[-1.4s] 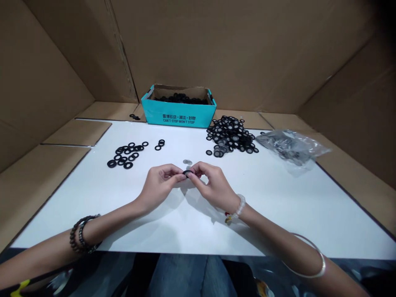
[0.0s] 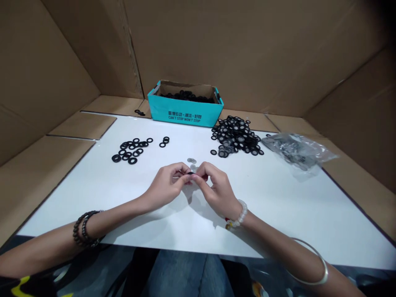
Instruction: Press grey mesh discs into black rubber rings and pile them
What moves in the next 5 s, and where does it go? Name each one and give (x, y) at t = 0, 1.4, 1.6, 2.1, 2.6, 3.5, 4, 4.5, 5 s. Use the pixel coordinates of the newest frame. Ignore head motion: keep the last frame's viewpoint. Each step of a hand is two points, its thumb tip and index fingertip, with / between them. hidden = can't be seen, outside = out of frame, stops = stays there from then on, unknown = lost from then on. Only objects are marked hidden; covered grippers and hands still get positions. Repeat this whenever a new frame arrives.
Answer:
black rubber ring: (191, 174) (192, 175) (192, 174) (189, 173) (190, 173) (207, 153) hidden hidden hidden
grey mesh disc: hidden (192, 176) (192, 175) (189, 174) (190, 173) (207, 153) hidden hidden hidden
black rubber ring: (162, 144) (162, 144) (162, 144) (162, 144) (162, 144) (162, 144) (160, 143) (174, 148) (179, 156)
left hand: (193, 175)/(192, 178) (195, 177)/(193, 180) (194, 177)/(193, 180) (192, 175)/(192, 180) (190, 174)/(192, 179) (181, 159)/(180, 155) (163, 145)/(160, 144) (174, 151)/(172, 145) (181, 159)/(178, 156)
right hand: (194, 175)/(200, 184) (197, 174)/(198, 183) (196, 174)/(198, 183) (193, 175)/(195, 185) (189, 179)/(190, 174) (207, 158)/(209, 153) (211, 155)/(205, 153) (206, 167)/(202, 169) (205, 167)/(203, 169)

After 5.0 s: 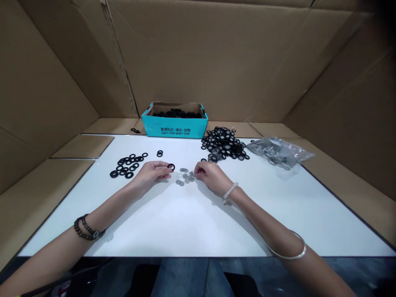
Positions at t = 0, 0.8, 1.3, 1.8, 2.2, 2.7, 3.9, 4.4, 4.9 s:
black rubber ring: (171, 167) (182, 175) (181, 179) (183, 180) (184, 177) (179, 179) stops
grey mesh disc: (192, 174) (183, 177) (183, 181) (184, 182) (183, 179) hidden hidden hidden hidden
left hand: (173, 170)/(171, 167) (184, 179)/(180, 181) (182, 181)/(180, 184) (180, 183)/(182, 185) (186, 180)/(182, 182) (184, 181)/(183, 184) (182, 186)/(180, 187) stops
right hand: (196, 175)/(195, 177) (184, 177)/(184, 180) (184, 180)/(184, 184) (185, 183)/(187, 187) (181, 181)/(189, 185) (183, 180)/(188, 188) (184, 183)/(188, 191) (183, 184)/(189, 192) (185, 186)/(191, 196)

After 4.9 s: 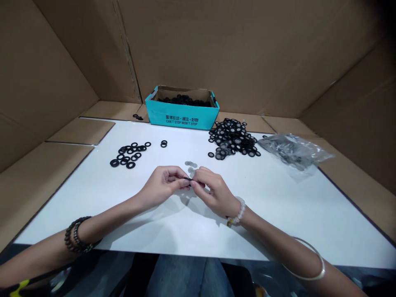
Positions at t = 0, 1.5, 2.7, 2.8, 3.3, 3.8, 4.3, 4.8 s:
left hand: (190, 183)/(188, 185) (190, 182)/(185, 185) (192, 181)/(188, 183) (191, 182)/(187, 184) (190, 177)/(186, 179) stops
right hand: (193, 182)/(198, 194) (191, 179)/(194, 191) (193, 177)/(193, 187) (192, 179)/(193, 189) (193, 173)/(195, 184) (195, 176)/(196, 186) (192, 174)/(196, 185) (192, 175)/(196, 186)

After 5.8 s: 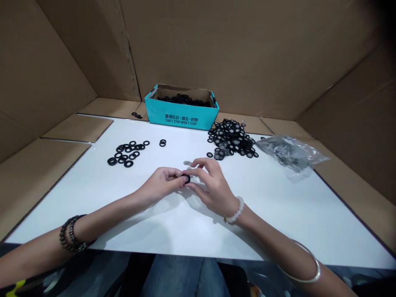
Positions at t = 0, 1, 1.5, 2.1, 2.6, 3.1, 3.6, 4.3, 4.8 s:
black rubber ring: (186, 179) (186, 183) (184, 180) (219, 152) hidden hidden hidden hidden hidden
black rubber ring: (141, 147) (141, 147) (141, 147) (139, 146) (153, 142) (172, 157) (179, 164) (188, 174) (186, 176)
grey mesh disc: hidden hidden hidden hidden hidden (195, 170) (194, 171) (188, 174) (186, 176)
left hand: (189, 180)/(188, 184) (189, 183)/(185, 191) (187, 181)/(187, 186) (142, 146)/(138, 145) (156, 145)/(152, 144) (175, 160)/(172, 157) (182, 166)/(176, 163) (189, 176)/(186, 178) (185, 176)/(184, 178)
right hand: (189, 181)/(185, 175) (183, 188)/(187, 181) (188, 183)/(182, 177) (222, 151)/(220, 147) (195, 165)/(191, 166) (198, 170)/(197, 168) (193, 172)/(197, 172) (188, 174)/(189, 179) (189, 176)/(188, 180)

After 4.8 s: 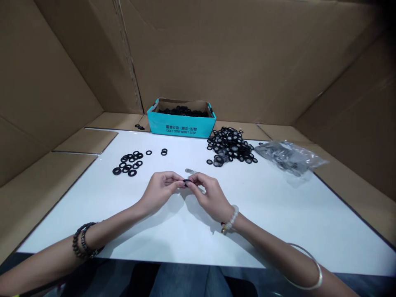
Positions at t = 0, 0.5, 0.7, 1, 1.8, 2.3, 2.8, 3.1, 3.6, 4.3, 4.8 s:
left hand: (186, 183)/(185, 184) (185, 183)/(185, 185) (187, 185)/(186, 186) (191, 182)/(186, 183) (184, 181)/(183, 183) (190, 185)/(187, 186) (187, 189)/(184, 188) (187, 189)/(185, 189) (189, 182)/(184, 174) (187, 180)/(177, 172) (163, 155)/(163, 151)
right hand: (189, 183)/(189, 187) (190, 184)/(189, 187) (189, 185)/(190, 189) (186, 184)/(194, 189) (189, 183)/(193, 191) (189, 185)/(193, 194) (189, 187)/(196, 197) (189, 186)/(195, 196) (189, 185)/(193, 195) (186, 184)/(190, 179) (215, 164)/(208, 157)

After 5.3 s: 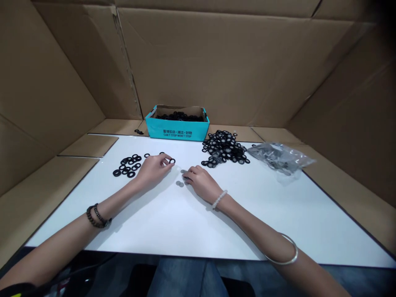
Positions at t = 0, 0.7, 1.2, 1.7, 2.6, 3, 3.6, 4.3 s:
black rubber ring: (172, 162) (172, 167) (175, 172) (179, 176) (182, 179) stops
left hand: (172, 163)/(172, 160) (176, 170)/(174, 165) (178, 175)/(175, 170) (181, 178)/(179, 178) (179, 180)/(180, 182) (179, 180)/(180, 182) (184, 181)/(182, 185) (183, 182)/(181, 184)
right hand: (187, 179)/(183, 178) (184, 182)/(180, 181) (182, 180)/(184, 180) (183, 176)/(184, 177) (184, 181)/(185, 186) stops

